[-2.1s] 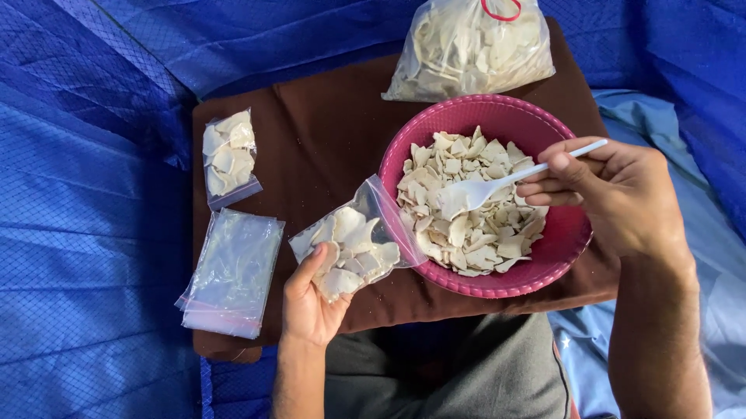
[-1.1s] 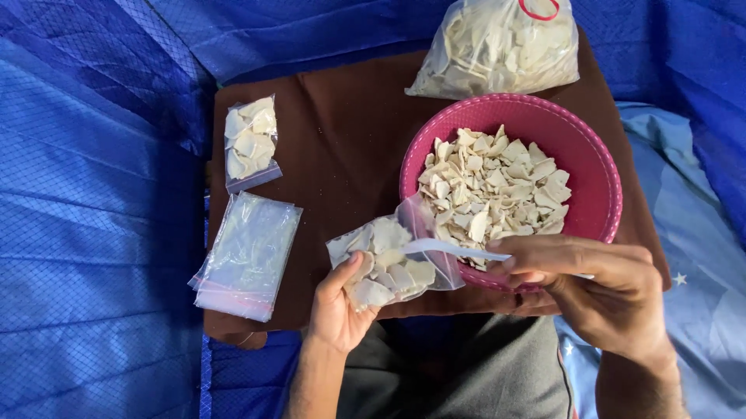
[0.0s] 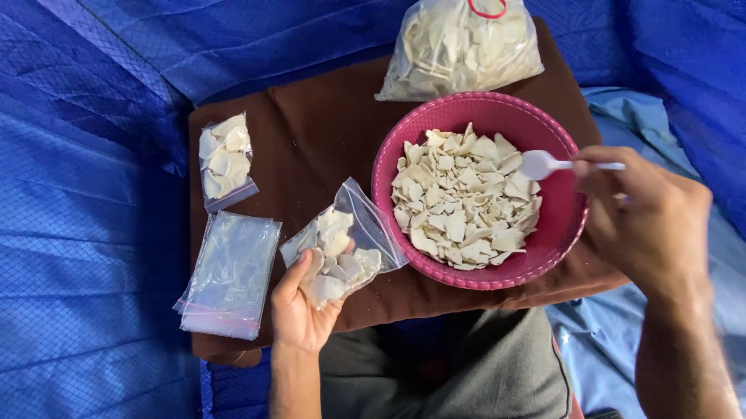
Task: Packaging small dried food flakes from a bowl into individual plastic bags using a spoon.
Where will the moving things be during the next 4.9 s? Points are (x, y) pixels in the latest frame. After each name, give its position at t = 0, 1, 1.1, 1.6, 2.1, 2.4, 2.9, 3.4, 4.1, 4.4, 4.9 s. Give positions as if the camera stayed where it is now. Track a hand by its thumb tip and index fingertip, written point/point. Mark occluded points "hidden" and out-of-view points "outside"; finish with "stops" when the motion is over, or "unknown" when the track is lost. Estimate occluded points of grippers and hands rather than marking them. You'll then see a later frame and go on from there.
white plastic spoon: (565, 165) (499, 251) (483, 244) (543, 169) (526, 208) (473, 228) (505, 238) (475, 240) (502, 235) (537, 210) (475, 226)
small clear zip bag of flakes: (342, 248) (351, 238) (349, 239) (344, 241) (344, 240) (342, 242) (336, 242) (336, 242) (337, 244) (354, 246) (375, 249)
left hand: (307, 254)/(330, 231) (316, 240)/(339, 215) (313, 242)/(338, 219) (308, 245)/(332, 222) (307, 244)/(331, 221) (306, 245)/(331, 221) (300, 246)/(324, 222) (300, 248)/(324, 221) (300, 249)/(322, 224) (318, 251)/(340, 224) (338, 250)/(360, 224)
right hand: (581, 166)/(578, 165) (505, 265)/(501, 247) (502, 251)/(485, 240) (563, 158)/(558, 158) (547, 218)/(544, 209) (502, 248)/(485, 237) (526, 249)/(518, 245) (505, 257)/(492, 242) (538, 233)/(521, 227) (601, 204)/(580, 194) (511, 238)/(500, 224)

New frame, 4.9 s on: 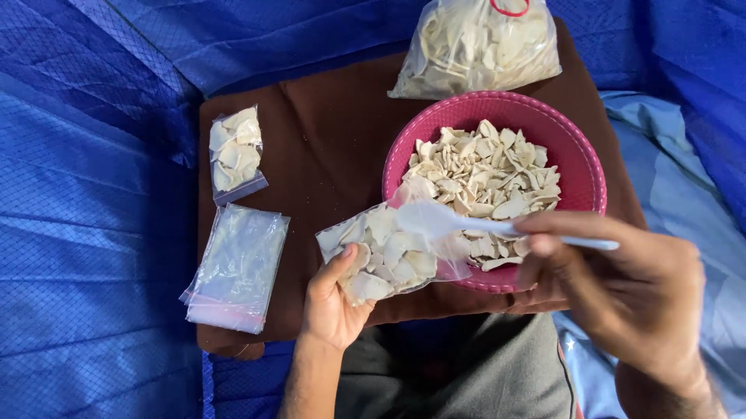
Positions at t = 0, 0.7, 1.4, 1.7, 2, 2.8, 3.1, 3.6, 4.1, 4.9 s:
white plastic spoon: (495, 228) (556, 188) (461, 213) (522, 191) (584, 188) (490, 185) (466, 191) (484, 221) (485, 217) (505, 206)
small clear zip bag of flakes: (388, 247) (362, 238) (351, 230) (350, 229) (350, 228) (345, 231) (345, 234) (342, 234) (343, 233) (380, 244)
left hand: (352, 247)/(373, 221) (327, 242)/(344, 216) (314, 233)/(333, 214) (313, 233)/(330, 212) (312, 233)/(329, 212) (307, 236)/(323, 215) (306, 239)/(324, 218) (306, 239)/(322, 217) (305, 237)/(323, 216) (345, 245)/(364, 224)
right hand: (534, 242)/(522, 227) (599, 195)/(584, 185) (477, 239)/(474, 220) (541, 206)/(547, 194) (615, 185)/(614, 186) (513, 198)/(505, 189) (484, 199)/(479, 189) (503, 224)/(496, 220) (511, 217)/(503, 210) (551, 206)/(539, 189)

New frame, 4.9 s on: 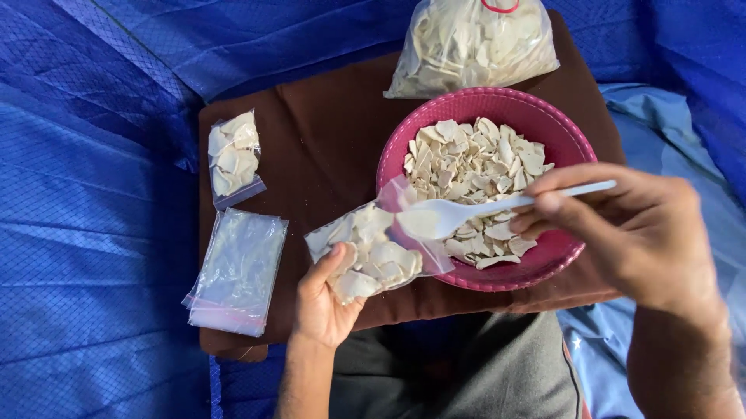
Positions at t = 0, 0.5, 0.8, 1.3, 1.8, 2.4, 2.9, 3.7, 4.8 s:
white plastic spoon: (495, 206) (446, 206) (472, 108) (502, 93) (469, 93) (451, 127) (501, 119) (463, 181) (444, 118)
small clear zip bag of flakes: (377, 244) (361, 243) (346, 226) (348, 199) (347, 177) (348, 180) (346, 179) (348, 181) (366, 189)
left hand: (341, 246)/(361, 225) (324, 246)/(346, 223) (310, 232)/(330, 214) (317, 199)/(339, 183) (313, 176)/(334, 164) (313, 178)/(334, 165) (311, 179)/(333, 164) (314, 182)/(333, 166) (329, 186)/(356, 175)
right hand: (542, 206)/(530, 189) (476, 223)/(469, 199) (524, 81)/(515, 77) (504, 49)/(505, 74) (487, 81)/(488, 91) (496, 108)/(464, 122) (528, 87)/(513, 100) (470, 151)/(461, 173) (482, 73)/(464, 97)

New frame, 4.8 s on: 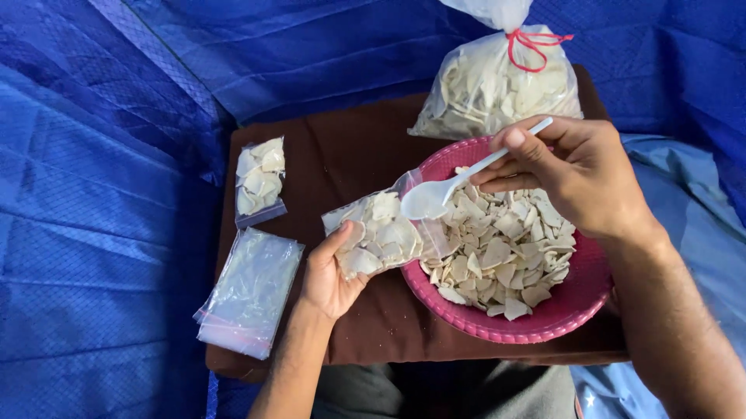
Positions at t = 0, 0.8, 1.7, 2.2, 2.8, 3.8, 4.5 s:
white plastic spoon: (469, 173) (416, 176) (445, 210) (435, 289) (417, 272) (400, 232) (528, 197)
small clear zip bag of flakes: (385, 228) (382, 227) (369, 256) (361, 290) (356, 282) (385, 233) (364, 241)
left hand: (349, 224)/(375, 212) (350, 224)/(370, 219) (334, 254)/(365, 233) (330, 293)/(354, 271) (330, 294)/(347, 267) (392, 292)/(365, 201) (376, 284)/(355, 215)
right hand: (510, 136)/(490, 155) (436, 147)/(432, 156) (490, 188)/(485, 188) (476, 280)/(465, 274) (455, 263)/(449, 258) (417, 222)/(419, 218) (588, 176)/(566, 178)

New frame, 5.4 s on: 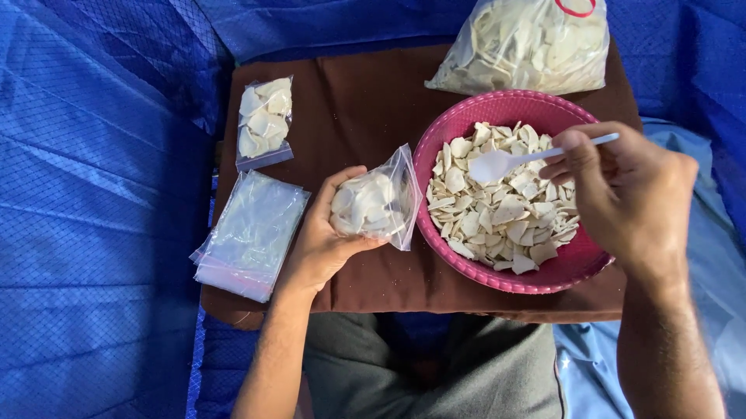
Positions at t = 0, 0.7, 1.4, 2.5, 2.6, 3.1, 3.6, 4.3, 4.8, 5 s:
white plastic spoon: (536, 156) (506, 162) (518, 167) (538, 154) (512, 153) (516, 165) (533, 172) (533, 190) (496, 220) (498, 252)
small clear zip bag of flakes: (375, 201) (372, 202) (372, 205) (357, 211) (362, 212) (361, 213) (370, 211) (385, 215) stops
left hand: (388, 244)/(366, 173) (386, 242)/(359, 173) (386, 240)/(357, 172) (371, 245)/(340, 178) (376, 247)/(346, 180) (375, 247)/(345, 181) (383, 247)/(353, 179) (395, 246)/(364, 182) (391, 252)/(355, 185) (395, 254)/(359, 185)
right hand: (565, 131)/(561, 138) (532, 144)/(521, 154) (565, 145)/(543, 151) (568, 135)/(559, 138) (532, 143)/(527, 140) (546, 144)/(534, 156) (589, 156)/(569, 158) (585, 188)/(561, 176) (529, 247)/(532, 227) (535, 288)/(538, 273)

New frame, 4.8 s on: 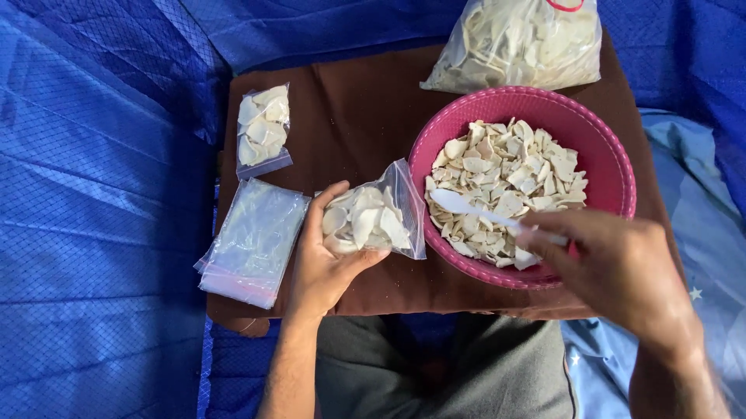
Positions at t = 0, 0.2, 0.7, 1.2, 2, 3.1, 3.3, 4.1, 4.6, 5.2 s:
white plastic spoon: (492, 216) (495, 248) (471, 208) stops
small clear zip bag of flakes: (373, 216) (376, 218) (386, 221) (342, 245) (327, 264) (350, 235) (350, 237) (351, 237) (351, 247) (345, 260)
left hand: (387, 252)/(350, 187) (391, 254)/(354, 187) (399, 261)/(354, 194) (300, 267)/(288, 231) (286, 261)/(284, 240) (362, 294)/(355, 287) (358, 295)/(355, 290) (365, 287)/(353, 273) (317, 277)/(321, 257) (295, 263)/(310, 257)
right hand: (526, 242)/(527, 222) (532, 283)/(534, 267) (578, 254)/(587, 246) (373, 299)/(382, 274) (367, 249)/(363, 255) (401, 286)/(396, 273) (413, 277)/(393, 266) (391, 283)/(383, 272) (372, 273)/(385, 222) (349, 291)/(362, 228)

